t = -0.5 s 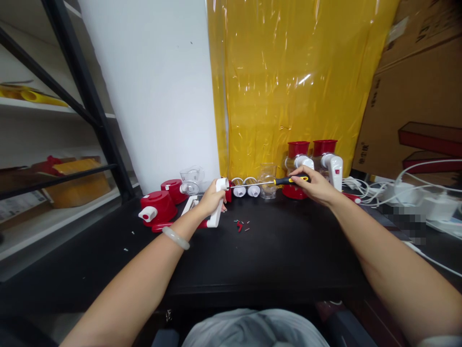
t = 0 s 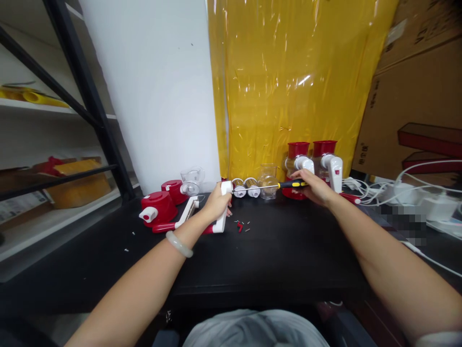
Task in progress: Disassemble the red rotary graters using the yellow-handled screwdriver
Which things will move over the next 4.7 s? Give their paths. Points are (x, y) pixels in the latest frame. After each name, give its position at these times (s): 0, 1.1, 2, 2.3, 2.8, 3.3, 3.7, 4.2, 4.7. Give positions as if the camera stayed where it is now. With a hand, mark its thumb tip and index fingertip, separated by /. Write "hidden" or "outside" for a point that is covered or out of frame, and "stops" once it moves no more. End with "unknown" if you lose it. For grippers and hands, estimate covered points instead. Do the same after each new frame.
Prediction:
yellow and black screwdriver: (276, 185) (271, 190) stops
right hand: (297, 171)/(295, 179) (286, 183)/(288, 188) unknown

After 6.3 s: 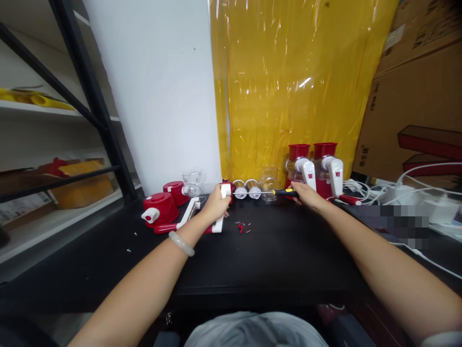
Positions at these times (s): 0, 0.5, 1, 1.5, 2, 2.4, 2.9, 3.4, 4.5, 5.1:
right hand: (288, 181)/(290, 193) (287, 183)/(287, 186) (289, 185)/(289, 180) (289, 178)/(291, 191) (288, 180)/(287, 184) (292, 182)/(293, 175) (294, 173)/(290, 185) (289, 181)/(290, 182) (287, 181)/(289, 185) (292, 186)/(293, 176)

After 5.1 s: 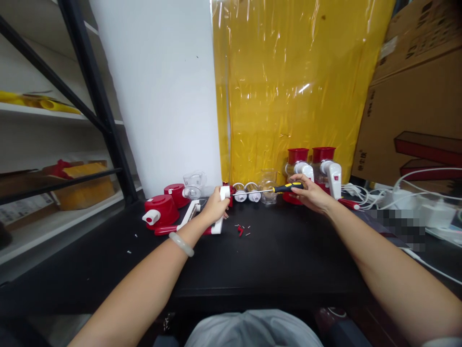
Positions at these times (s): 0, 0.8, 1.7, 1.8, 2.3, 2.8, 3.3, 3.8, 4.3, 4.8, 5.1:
right hand: (291, 189)/(292, 180) (289, 182)/(289, 182) (289, 181)/(292, 191) (288, 184)/(292, 193) (286, 187)/(290, 190) (289, 188)/(291, 187) (290, 190)/(293, 186) (289, 186)/(291, 193) (288, 186)/(292, 188) (291, 189)/(294, 186) (292, 186)/(295, 184)

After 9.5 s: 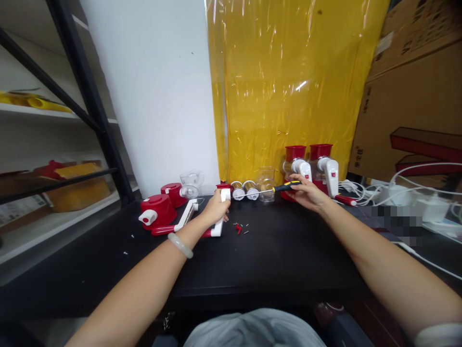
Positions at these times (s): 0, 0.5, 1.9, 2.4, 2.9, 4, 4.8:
right hand: (291, 188)/(293, 177) (287, 178)/(289, 188) (295, 178)/(296, 182) (293, 181)/(296, 182) (290, 181)/(293, 184) (291, 178)/(294, 187) (289, 183)/(292, 184)

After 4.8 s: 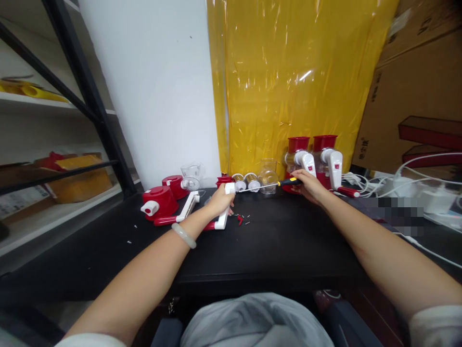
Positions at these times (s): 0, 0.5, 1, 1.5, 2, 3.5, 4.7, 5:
right hand: (291, 175)/(294, 175) (290, 173)/(292, 183) (294, 170)/(294, 176) (290, 172)/(294, 182) (293, 178)/(294, 175) (293, 174)/(296, 173) (294, 168)/(294, 176) (300, 170)/(301, 171)

